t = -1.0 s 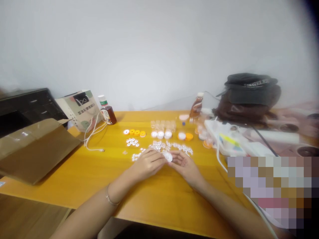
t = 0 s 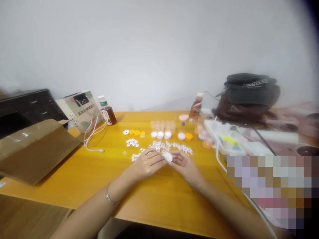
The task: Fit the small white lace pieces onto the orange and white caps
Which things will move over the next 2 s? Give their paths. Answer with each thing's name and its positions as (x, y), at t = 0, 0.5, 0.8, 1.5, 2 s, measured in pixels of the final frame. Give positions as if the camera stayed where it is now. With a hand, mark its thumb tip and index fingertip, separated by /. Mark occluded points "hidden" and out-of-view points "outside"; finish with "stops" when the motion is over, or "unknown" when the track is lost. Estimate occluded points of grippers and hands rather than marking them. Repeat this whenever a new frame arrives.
left hand: (161, 163)/(168, 162) (166, 159)/(166, 153) (168, 161)/(165, 155) stops

